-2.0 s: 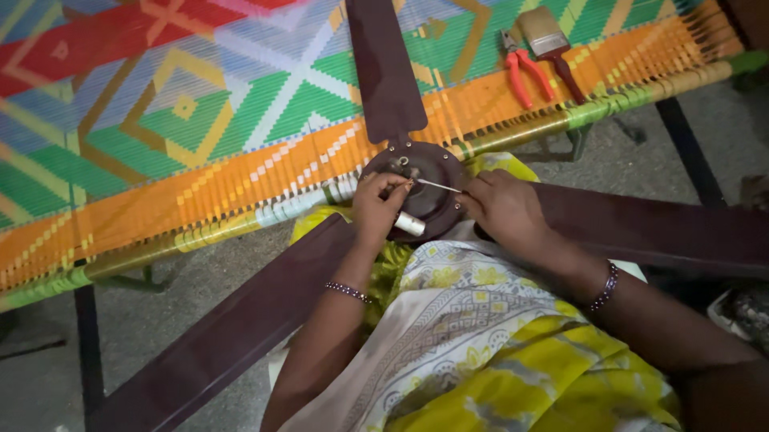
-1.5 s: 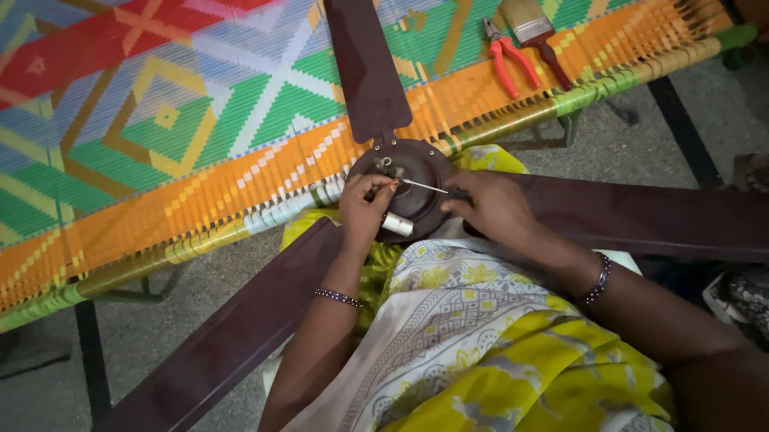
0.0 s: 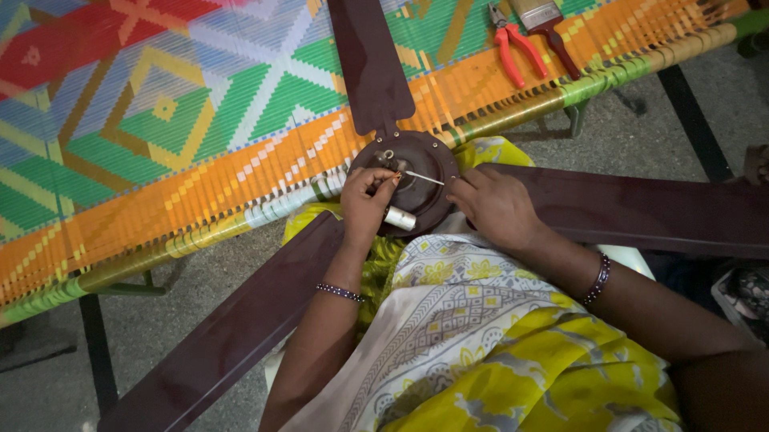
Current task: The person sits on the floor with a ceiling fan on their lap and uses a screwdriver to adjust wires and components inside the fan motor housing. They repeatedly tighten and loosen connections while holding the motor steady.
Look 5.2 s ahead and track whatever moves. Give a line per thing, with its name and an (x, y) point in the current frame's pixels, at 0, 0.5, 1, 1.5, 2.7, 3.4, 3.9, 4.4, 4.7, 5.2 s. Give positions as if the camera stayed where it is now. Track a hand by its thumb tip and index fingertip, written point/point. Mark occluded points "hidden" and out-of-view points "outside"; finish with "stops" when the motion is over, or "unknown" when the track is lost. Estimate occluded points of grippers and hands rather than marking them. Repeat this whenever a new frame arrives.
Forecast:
right hand: (453, 202)/(454, 191) (452, 199)/(459, 191) (449, 197)/(453, 184) (447, 197)/(456, 188) (458, 199)/(460, 185) (459, 197)/(461, 183) (459, 197)/(462, 186) (457, 196)/(460, 184) (454, 191)/(459, 186) (452, 182)/(456, 189)

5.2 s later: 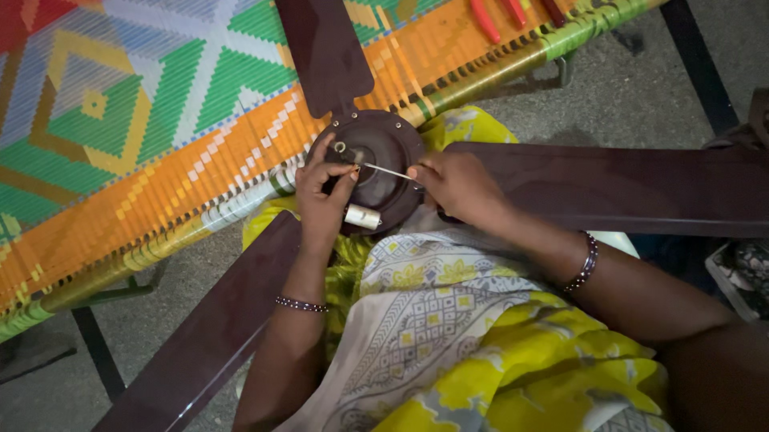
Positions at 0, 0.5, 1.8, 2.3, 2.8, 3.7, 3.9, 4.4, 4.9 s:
right hand: (411, 173)/(418, 178) (413, 193)/(415, 180) (424, 197)/(414, 179) (426, 198)/(410, 178) (425, 201)/(409, 177) (425, 203)/(409, 178) (427, 203)/(409, 179) (442, 216)/(410, 180) (427, 212)/(404, 177)

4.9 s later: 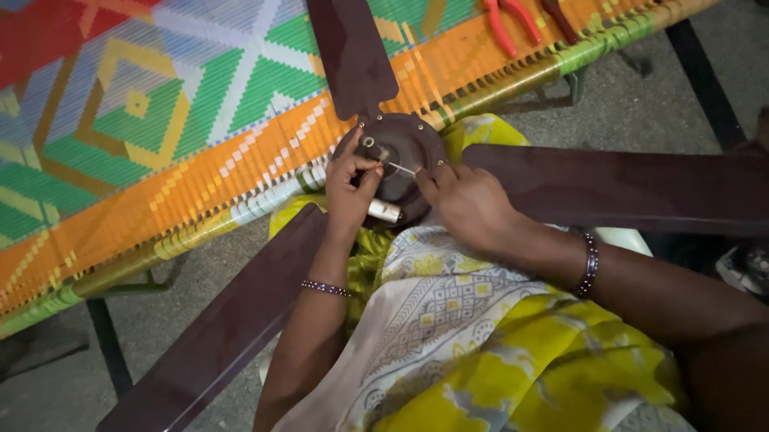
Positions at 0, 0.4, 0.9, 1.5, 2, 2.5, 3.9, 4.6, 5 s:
left hand: (378, 172)/(375, 167) (369, 168)/(367, 158) (369, 179)/(370, 135) (373, 160)/(375, 147) (373, 158)/(375, 144) stops
right hand: (445, 206)/(425, 172) (433, 206)/(423, 177) (438, 209)/(420, 177) (435, 205)/(421, 177) (421, 176)/(422, 169) (438, 202)/(419, 172) (443, 200)/(423, 168) (447, 200)/(436, 174) (428, 187)/(429, 170)

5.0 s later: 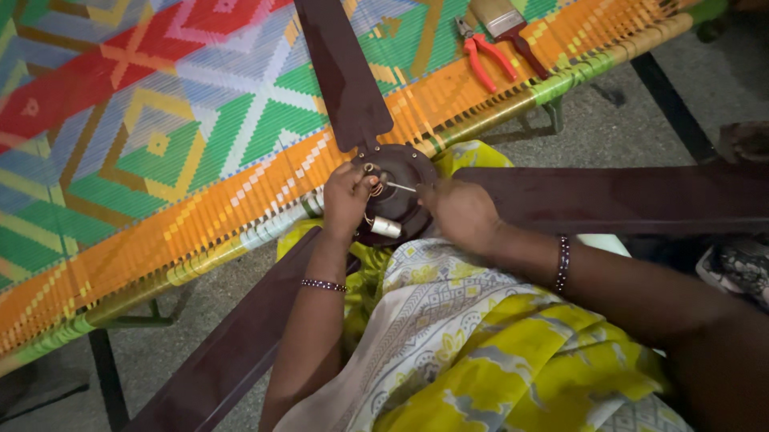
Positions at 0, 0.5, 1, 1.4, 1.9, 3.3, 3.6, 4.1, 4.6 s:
screwdriver with dark handle: (419, 192) (423, 190) (452, 179) (454, 177) (454, 177) (432, 192) (416, 197) stops
left hand: (374, 178)/(372, 168) (373, 178)/(373, 167) (366, 193)/(351, 193) (363, 197)/(359, 192) (363, 195)/(360, 191) (366, 195)/(354, 157) (365, 186)/(370, 159) (368, 177)/(365, 160) (365, 180)/(364, 163)
right hand: (424, 207)/(424, 193) (419, 185)/(418, 196) (454, 182)/(451, 190) (456, 181)/(447, 182) (455, 181)/(450, 183) (440, 204)/(429, 185) (432, 213)/(419, 195) (424, 215)/(410, 192) (425, 210)/(415, 192)

